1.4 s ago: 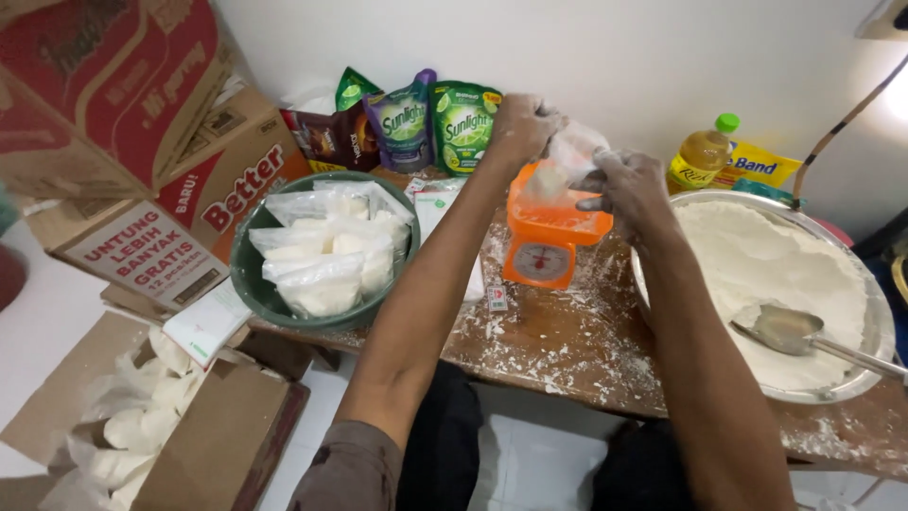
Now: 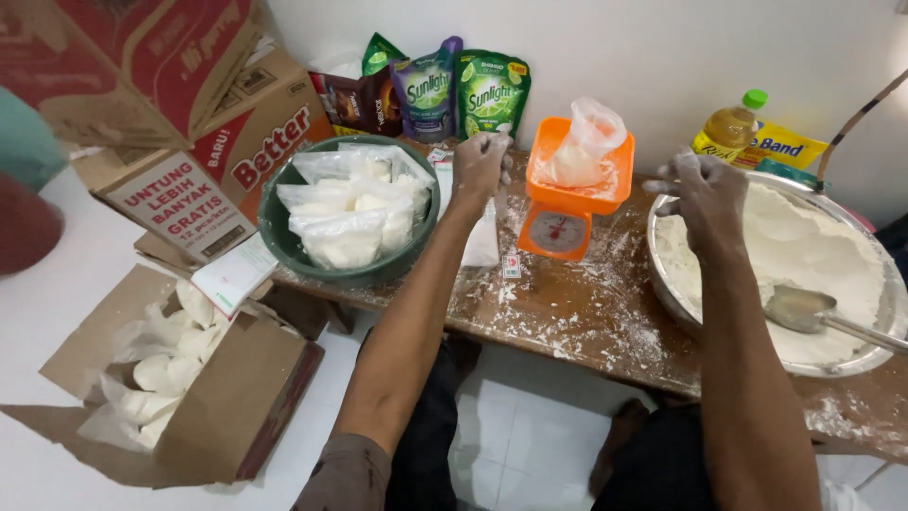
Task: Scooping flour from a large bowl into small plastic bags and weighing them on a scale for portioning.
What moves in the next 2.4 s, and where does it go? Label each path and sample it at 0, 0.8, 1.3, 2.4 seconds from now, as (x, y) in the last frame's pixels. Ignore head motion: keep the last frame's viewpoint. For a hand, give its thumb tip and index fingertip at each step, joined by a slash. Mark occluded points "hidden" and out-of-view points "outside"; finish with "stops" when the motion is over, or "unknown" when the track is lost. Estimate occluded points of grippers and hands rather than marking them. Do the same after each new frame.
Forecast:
left hand: (506, 135)/(510, 152) (440, 171)/(446, 178) (443, 174)/(452, 175) (596, 108)/(567, 118)
right hand: (682, 150)/(663, 170) (783, 211)/(761, 220) (791, 218)/(768, 221) (722, 193)/(710, 201)

